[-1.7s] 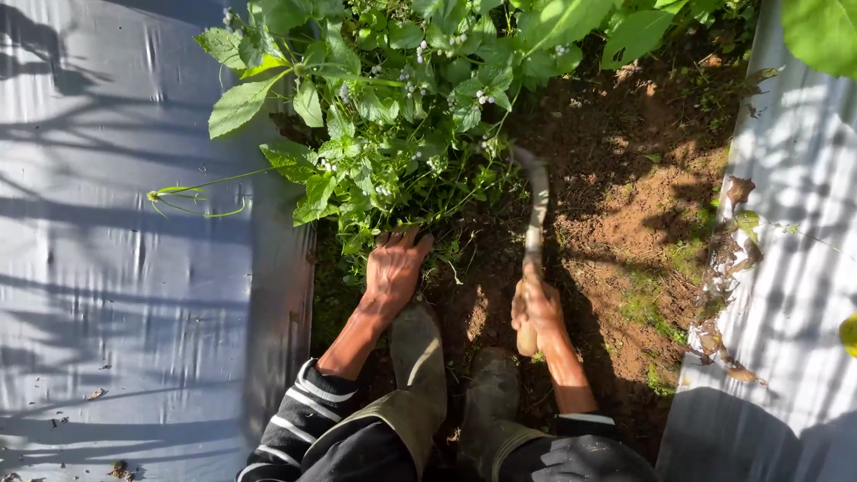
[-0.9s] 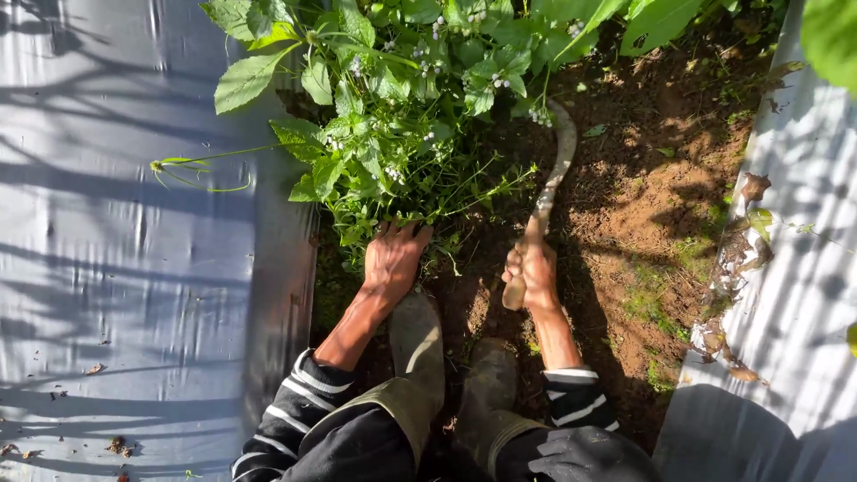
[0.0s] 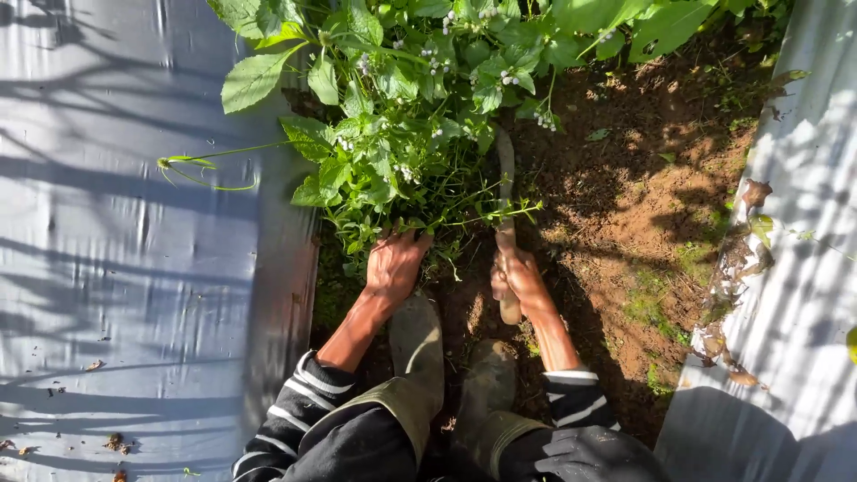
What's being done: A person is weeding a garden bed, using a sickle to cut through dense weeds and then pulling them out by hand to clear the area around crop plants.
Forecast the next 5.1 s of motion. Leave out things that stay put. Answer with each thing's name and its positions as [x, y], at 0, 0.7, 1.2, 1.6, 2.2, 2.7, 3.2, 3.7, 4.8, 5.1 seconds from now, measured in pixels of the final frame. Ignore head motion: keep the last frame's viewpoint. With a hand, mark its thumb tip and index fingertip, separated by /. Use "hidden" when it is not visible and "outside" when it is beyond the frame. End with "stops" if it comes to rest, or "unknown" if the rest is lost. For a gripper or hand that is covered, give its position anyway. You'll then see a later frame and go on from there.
sickle with wooden handle: [506, 221] [522, 194] [500, 195] [508, 199] [489, 232] [492, 259] [593, 240] [538, 226] [535, 227] [510, 266]
bunch of weeds with small white flowers: [388, 174] [391, 171] [387, 172] [393, 172] [393, 174] [413, 174] [391, 176] [375, 223] [379, 232] [383, 215]
left hand: [415, 241]/[430, 239] [418, 250]/[425, 251] [413, 253]/[426, 247] [414, 252]/[432, 245] [412, 254]/[432, 240] [451, 253]/[476, 235] [400, 218]/[431, 204] [398, 288]/[425, 248] [402, 302]/[431, 241] [422, 259]/[438, 221]
right hand: [507, 236]/[500, 261] [515, 229]/[503, 246] [514, 239]/[498, 248] [514, 238]/[504, 246] [492, 265]/[490, 260] [498, 285]/[496, 290] [549, 279]/[548, 283] [514, 275]/[512, 279] [514, 283]/[513, 277] [506, 318]/[514, 322]

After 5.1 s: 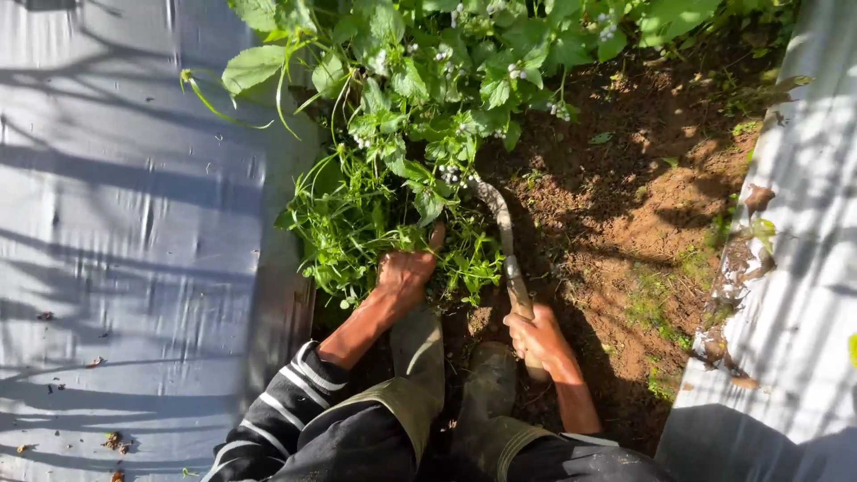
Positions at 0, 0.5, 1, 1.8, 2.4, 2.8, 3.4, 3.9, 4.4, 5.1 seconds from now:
sickle with wooden handle: [512, 265] [594, 131] [512, 203] [649, 174] [535, 198] [536, 189] [576, 180] [516, 187] [556, 148] [541, 143]
bunch of weeds with small white flowers: [386, 212] [412, 177] [389, 140] [388, 162] [385, 165] [382, 173] [377, 188] [372, 195] [375, 201] [377, 200]
left hand: [424, 257]/[441, 218] [477, 200]/[517, 184] [475, 135]/[478, 108] [468, 141]/[459, 150] [459, 156]/[459, 150] [453, 166]/[449, 163] [435, 192]/[437, 183] [433, 199]/[432, 192] [428, 211]/[432, 189] [433, 218]/[435, 196]
right hand: [507, 317]/[515, 321] [558, 190]/[552, 191] [506, 267]/[503, 262] [564, 211]/[567, 211] [520, 246]/[521, 238] [517, 246]/[515, 240] [528, 231]/[533, 232] [521, 225]/[516, 224] [531, 210]/[524, 214] [516, 210]/[519, 206]

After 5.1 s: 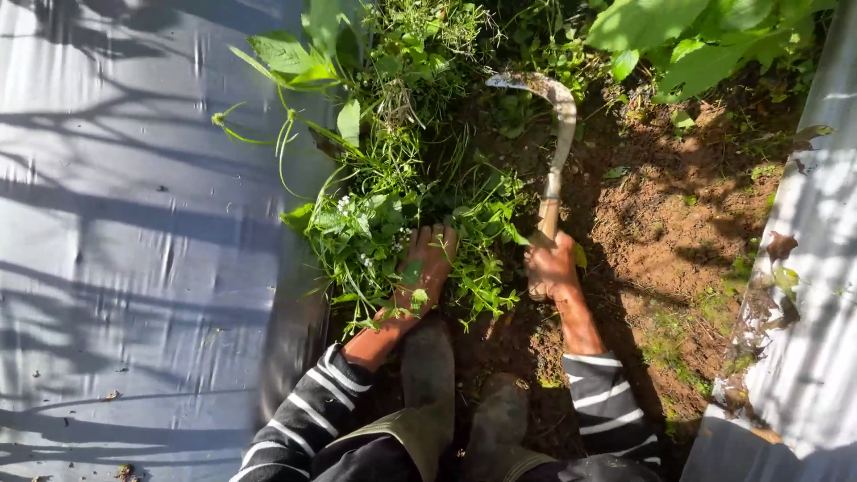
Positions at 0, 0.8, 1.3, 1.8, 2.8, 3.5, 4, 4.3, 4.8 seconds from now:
sickle with wooden handle: [553, 185] [537, 203] [515, 259] [610, 259] [533, 278] [610, 268] [553, 287] [565, 284] [526, 296]
bunch of weeds with small white flowers: [391, 241] [394, 252] [387, 244] [386, 213] [388, 304] [388, 299] stops
left hand: [446, 258]/[448, 237] [443, 258]/[445, 240] [454, 247]/[460, 218] [410, 213]/[406, 213] [450, 292]/[447, 285] [456, 302]/[454, 290] [456, 305]/[459, 288] [456, 301]/[457, 284] [423, 267]/[432, 260]
right hand: [528, 250]/[531, 245] [524, 263]/[527, 257] [527, 312]/[526, 307] [560, 309]/[566, 305] [539, 333]/[544, 320] [597, 305]/[572, 319] [559, 322]/[548, 339] [560, 327]/[552, 338] [539, 332]/[533, 353]

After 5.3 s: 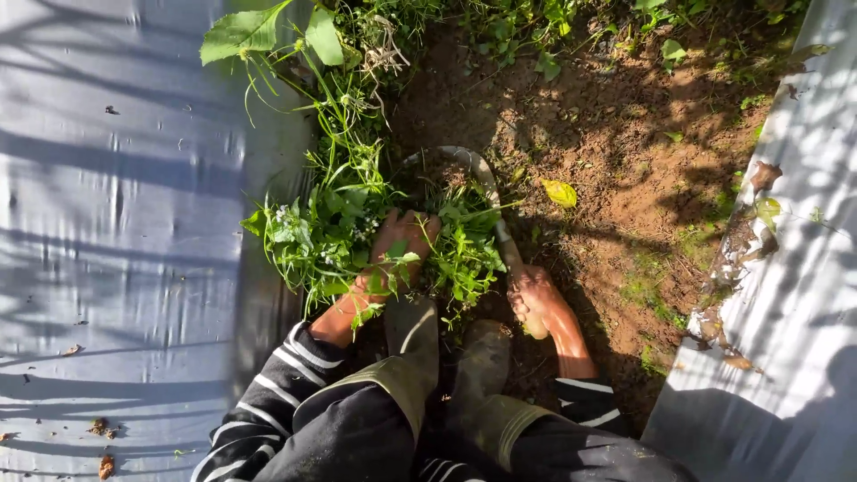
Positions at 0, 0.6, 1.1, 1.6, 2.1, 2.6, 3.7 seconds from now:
sickle with wooden handle: [503, 233] [530, 266] [570, 253] [539, 267] [532, 246] [551, 228] [551, 242]
bunch of weeds with small white flowers: [359, 241] [373, 162] [379, 156] [401, 145] [405, 140] [414, 146] [415, 141]
left hand: [387, 211]/[410, 204] [429, 224]/[440, 214] [443, 214]/[451, 203] [466, 158]/[481, 148] [437, 187]/[480, 167] [423, 194]/[457, 195] [444, 187]/[439, 195]
right hand: [517, 267]/[512, 285] [547, 312]/[532, 325] [558, 282]/[539, 303] [534, 305]/[514, 313] [532, 276]/[517, 299] [555, 258]/[550, 227] [527, 235]/[536, 230]

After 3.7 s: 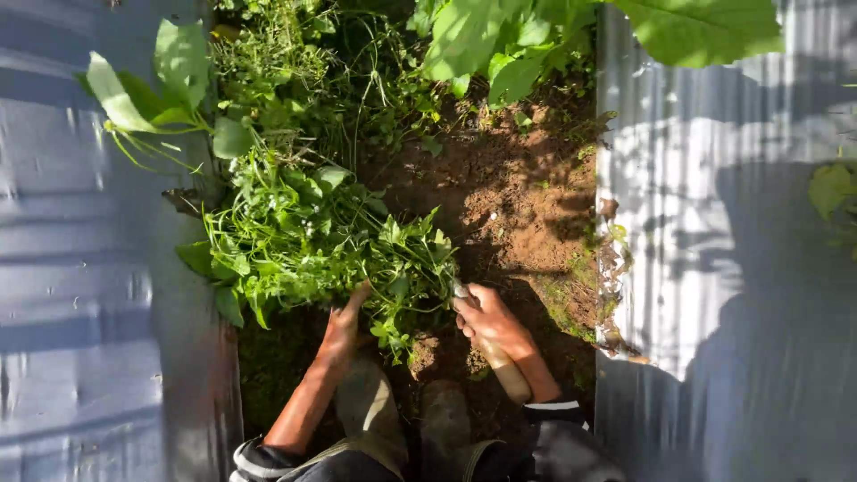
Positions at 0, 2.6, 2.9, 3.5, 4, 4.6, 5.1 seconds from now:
sickle with wooden handle: [469, 303] [495, 247] stops
left hand: [364, 277]/[362, 280] outside outside outside [839, 186]/outside outside outside
right hand: [447, 302]/[454, 293] outside outside outside outside outside outside

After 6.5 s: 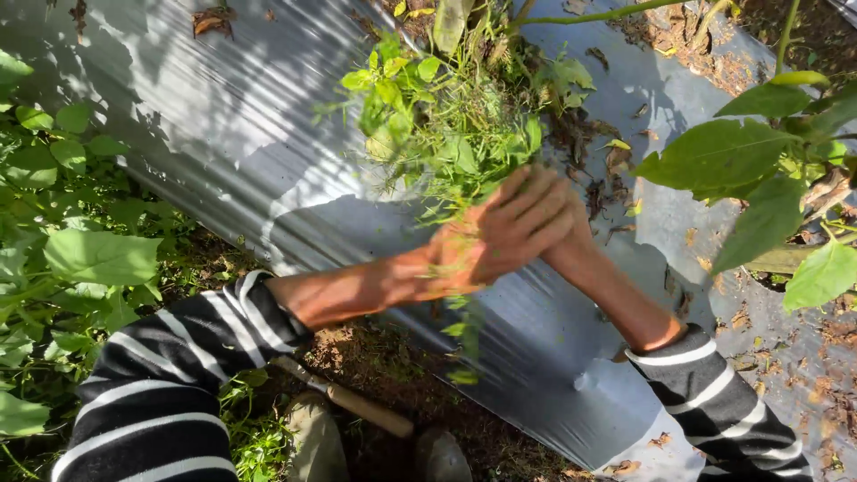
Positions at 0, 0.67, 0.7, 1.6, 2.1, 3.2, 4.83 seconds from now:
bunch of wispy weeds with yellow-green leaves: [449, 134] [388, 112] [386, 112] [380, 100] stops
small green weed sprig: [565, 80] [530, 71] [525, 68] [570, 80] [524, 75] [504, 80] [522, 79]
left hand: [536, 263]/[556, 212] [404, 136]/[397, 129] [400, 139]/[392, 134] [382, 111]/[382, 125] [386, 108]/[364, 149] [381, 120]/[370, 144] [384, 113]/[376, 145]
right hand: [513, 197]/[533, 196] [503, 92]/[542, 42] [499, 89]/[534, 39] [544, 104]/[549, 109] [532, 69]/[517, 45] [493, 85]/[501, 90] [509, 87]/[502, 80]

